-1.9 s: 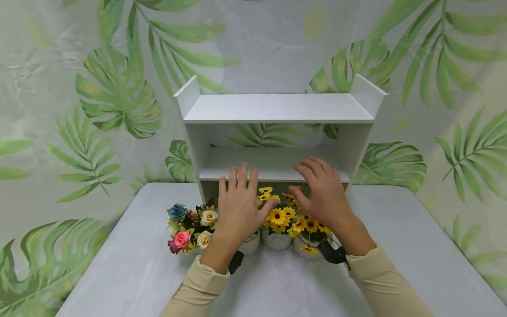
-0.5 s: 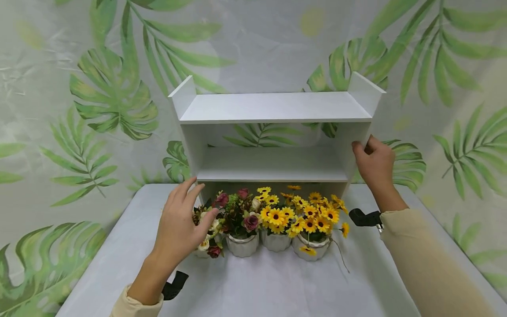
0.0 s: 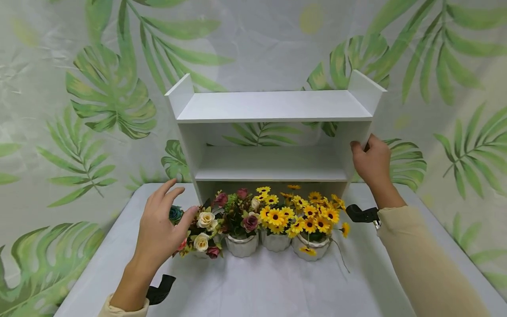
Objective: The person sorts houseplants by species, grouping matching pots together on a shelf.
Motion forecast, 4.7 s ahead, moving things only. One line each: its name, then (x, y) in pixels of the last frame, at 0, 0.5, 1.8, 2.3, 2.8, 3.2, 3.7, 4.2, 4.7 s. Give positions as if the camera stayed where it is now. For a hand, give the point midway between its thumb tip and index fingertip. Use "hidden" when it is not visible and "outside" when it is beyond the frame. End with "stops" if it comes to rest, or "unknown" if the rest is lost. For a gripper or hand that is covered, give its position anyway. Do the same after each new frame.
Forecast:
white pot of pink, cream and blue roses: (197, 232) (197, 232) (197, 232) (196, 232) (195, 232) (189, 229) (175, 210) (159, 146) hidden
left hand: (195, 199) (190, 225) (199, 242) unknown

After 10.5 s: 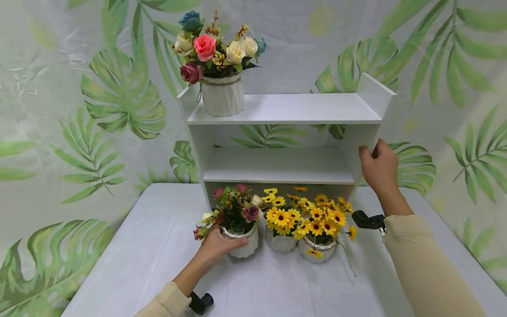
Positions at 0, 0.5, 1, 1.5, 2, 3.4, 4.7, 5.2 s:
white pot of burgundy roses: (238, 223) (229, 203) (240, 165) (263, 122) (285, 74) (299, 71) stops
left hand: (244, 230) (236, 207) (245, 174) (267, 134) (289, 87) (297, 80) (262, 202) (264, 225)

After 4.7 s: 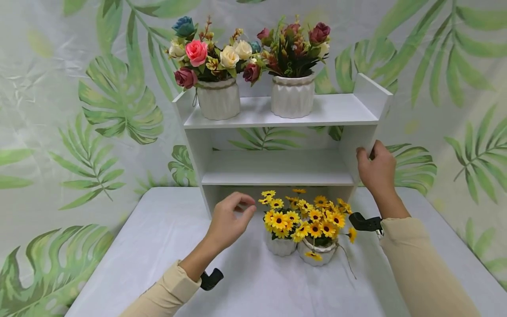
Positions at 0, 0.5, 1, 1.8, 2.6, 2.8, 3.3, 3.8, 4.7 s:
ribbed white pot of yellow sunflowers: (280, 225) (280, 225) (281, 225) (281, 225) (275, 222) (271, 217) (255, 194) (237, 170) (230, 152)
left hand: (259, 204) (263, 227) (284, 225) (288, 223) (282, 224) (278, 221) (264, 202) (245, 177) (235, 153)

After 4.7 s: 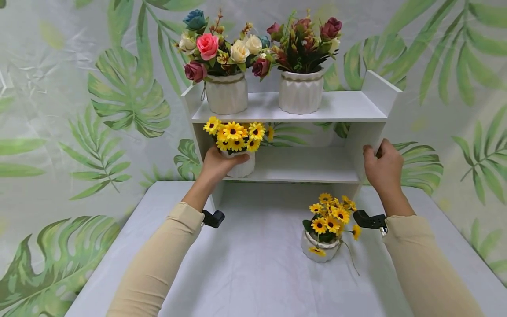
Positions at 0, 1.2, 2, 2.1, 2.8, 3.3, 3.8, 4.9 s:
twine-tied white pot of golden sunflowers: (325, 229) (325, 229) (325, 229) (325, 229) (325, 229) (324, 229) (325, 228) (302, 197)
left hand: (241, 148) (234, 153) (281, 214) (288, 221) (313, 229) (318, 227) (319, 227) (301, 200)

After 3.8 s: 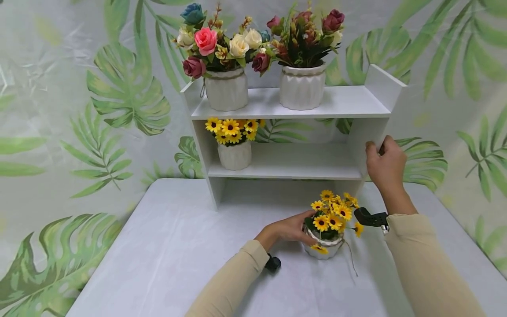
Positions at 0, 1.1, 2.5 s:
twine-tied white pot of golden sunflowers: (326, 225) (303, 195) hidden
left hand: (321, 224) (302, 197) unknown

